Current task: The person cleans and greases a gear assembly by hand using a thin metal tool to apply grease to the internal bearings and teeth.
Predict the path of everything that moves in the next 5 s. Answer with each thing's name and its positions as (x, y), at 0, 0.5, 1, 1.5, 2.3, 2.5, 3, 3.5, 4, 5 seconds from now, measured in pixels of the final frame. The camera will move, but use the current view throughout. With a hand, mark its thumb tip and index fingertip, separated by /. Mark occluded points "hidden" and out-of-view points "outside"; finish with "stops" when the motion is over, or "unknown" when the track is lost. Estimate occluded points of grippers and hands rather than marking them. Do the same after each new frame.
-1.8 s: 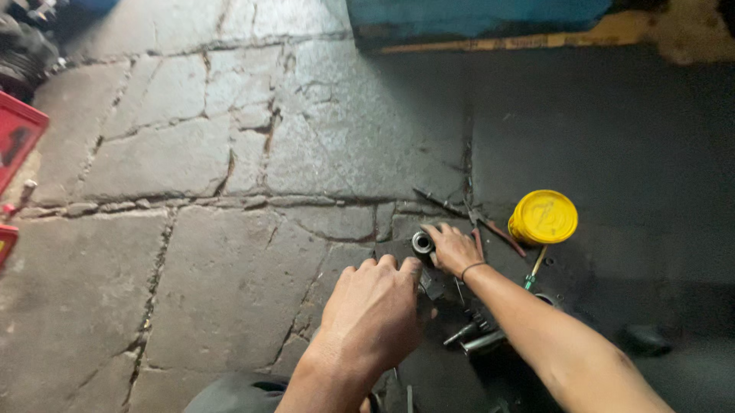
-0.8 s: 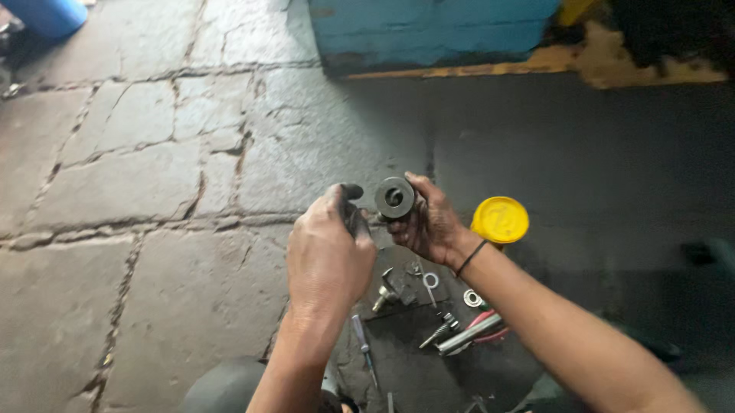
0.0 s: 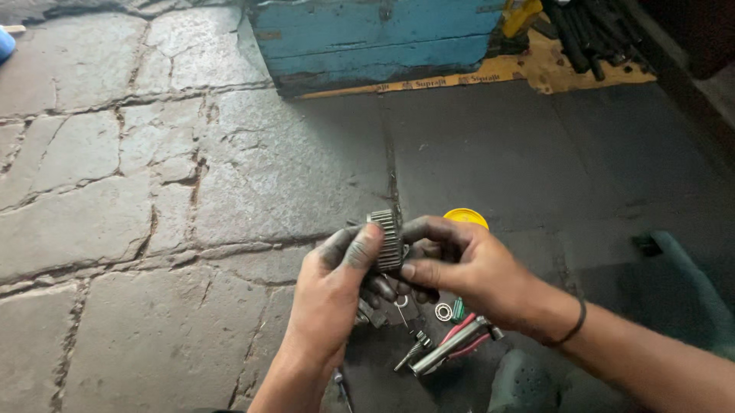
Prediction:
toothed metal gear: (386, 240) (367, 253) (364, 249) (348, 248) (377, 261) (368, 265) (357, 252) (358, 253) (361, 253) (303, 256)
left hand: (372, 228)/(391, 238) (335, 222)/(388, 244) (329, 220)/(370, 232) (315, 226)/(376, 232) (329, 232)/(401, 235) (333, 222)/(387, 226) (319, 216)/(377, 229) (321, 217)/(379, 231) (326, 222)/(379, 229) (257, 224)/(319, 225)
right hand: (408, 270)/(393, 250) (405, 293)/(404, 253) (405, 288)/(385, 254) (396, 291)/(384, 254) (387, 292)/(374, 217) (389, 281)/(367, 228) (385, 303)/(364, 264) (381, 301)/(365, 265) (381, 299)/(364, 261) (453, 247)/(474, 207)

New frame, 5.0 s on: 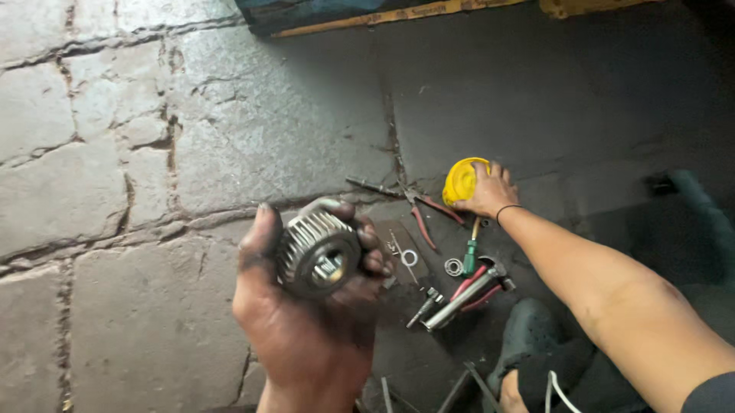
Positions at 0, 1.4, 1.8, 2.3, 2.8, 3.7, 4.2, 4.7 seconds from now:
toothed metal gear: (318, 256) (330, 227) (326, 232) (336, 231) (331, 233) (379, 189) (402, 191) (407, 196)
yellow plastic lid: (469, 180) (494, 153) (551, 176) (517, 168) (532, 169) stops
left hand: (255, 220)/(334, 215) (278, 191)/(349, 191) (278, 197)/(346, 194) (287, 196)/(354, 196) (282, 200)/(348, 198) (334, 160)/(386, 152) (366, 169)/(419, 143) (376, 171)/(426, 146)
right hand: (456, 207)/(477, 162) (505, 143)/(521, 139) (542, 189)/(563, 178) (501, 168)/(497, 180) (504, 155)/(470, 172) (491, 228)/(480, 175) (453, 262)/(424, 195) (446, 254)/(441, 207)

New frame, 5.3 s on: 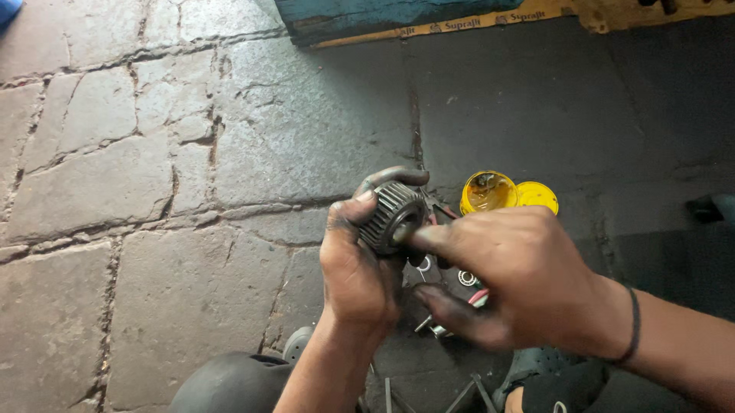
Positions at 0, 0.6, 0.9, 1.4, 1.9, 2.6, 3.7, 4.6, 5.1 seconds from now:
left hand: (362, 196)/(410, 172) (361, 203)/(411, 176) (356, 205)/(408, 177) (364, 201)/(403, 177) (360, 197)/(405, 177) (360, 196)/(403, 175) (390, 205)/(427, 190) (371, 205)/(394, 174) (376, 202)/(395, 180)
right hand: (428, 299)/(413, 237) (426, 309)/(405, 237) (438, 297)/(419, 238) (434, 295)/(432, 252) (426, 297)/(415, 249) (434, 294)/(424, 251) (434, 288)/(419, 238) (432, 264)/(431, 232) (422, 301)/(394, 230)

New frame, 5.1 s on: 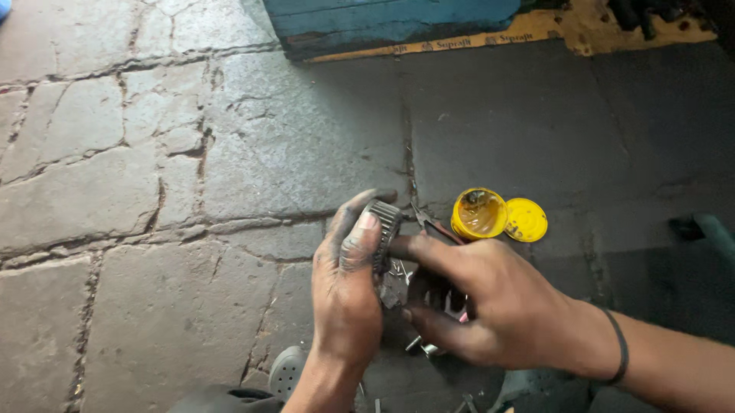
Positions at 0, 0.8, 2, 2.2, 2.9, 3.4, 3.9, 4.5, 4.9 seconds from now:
toothed metal gear: (384, 233) (385, 239) (400, 229) (397, 229) (393, 239) (363, 255) (384, 269) (394, 278) (264, 263)
left hand: (370, 218)/(388, 195) (371, 219)/(391, 203) (394, 212)/(398, 206) (390, 212)/(391, 200) (377, 208)/(403, 230) (330, 226)/(405, 245) (353, 242)/(428, 251) (361, 255)/(428, 250) (220, 261)/(287, 224)
right hand: (414, 318)/(386, 246) (425, 299)/(394, 253) (428, 284)/(403, 239) (419, 301)/(410, 256) (429, 279)/(412, 238) (466, 243)/(457, 179) (458, 249)/(444, 194) (459, 240)/(447, 190) (444, 259)/(444, 243)

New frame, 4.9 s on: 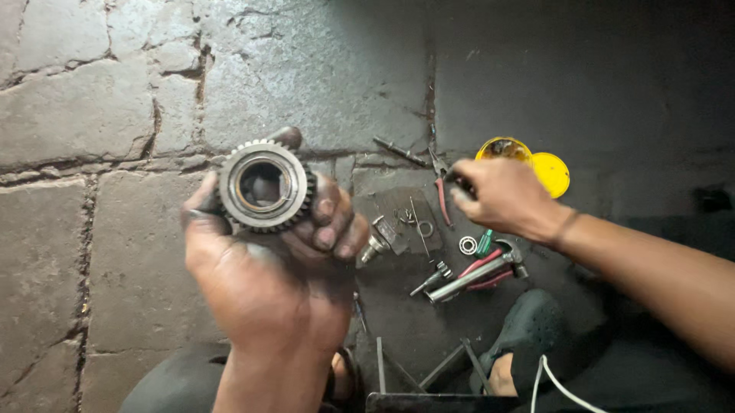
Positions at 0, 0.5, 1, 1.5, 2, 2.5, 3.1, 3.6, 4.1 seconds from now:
toothed metal gear: (264, 186) (230, 209) (240, 215) (248, 218) (265, 213) (272, 190) (332, 176) (403, 205) (405, 183)
thin metal pin: hidden hidden hidden hidden (413, 223) (417, 189) (391, 129) (471, 180) (457, 192)
left hand: (211, 181)/(292, 141) (177, 200)/(253, 164) (191, 209)/(264, 175) (200, 212)/(269, 182) (217, 206)/(287, 176) (225, 178)/(297, 150) (259, 143)/(361, 148) (356, 148)/(440, 155) (365, 145)/(423, 132)
right hand: (457, 197)/(458, 181) (428, 220)/(431, 207) (419, 221)/(424, 212) (420, 222)/(427, 215) (413, 231)/(426, 224) (415, 181)/(413, 188) (400, 128)/(389, 128) (496, 190)/(461, 174) (478, 215)/(455, 182)

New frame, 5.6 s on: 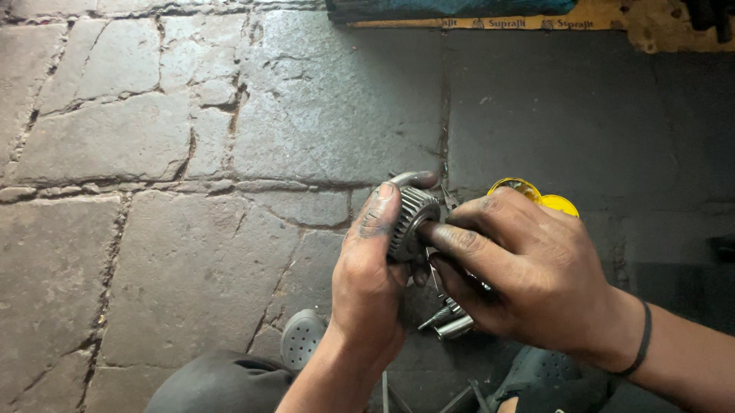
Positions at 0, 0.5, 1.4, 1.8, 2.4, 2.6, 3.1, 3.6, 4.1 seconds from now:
toothed metal gear: (411, 224) (411, 223) (410, 225) (408, 221) (401, 224) (403, 225) (401, 228) stops
left hand: (380, 192)/(428, 181) (381, 194)/(426, 185) (381, 192)/(426, 184) (390, 193)/(423, 182) (369, 195)/(413, 183) (368, 195)/(414, 183) (378, 195)/(415, 186) (370, 192)/(411, 185) (370, 198)/(406, 192)
right hand: (438, 266)/(435, 231) (435, 271)/(426, 232) (432, 285)/(422, 237) (436, 283)/(426, 233) (444, 278)/(432, 225) (439, 285)/(420, 231) (430, 309)/(405, 245) (443, 265)/(415, 233) (428, 299)/(399, 249)

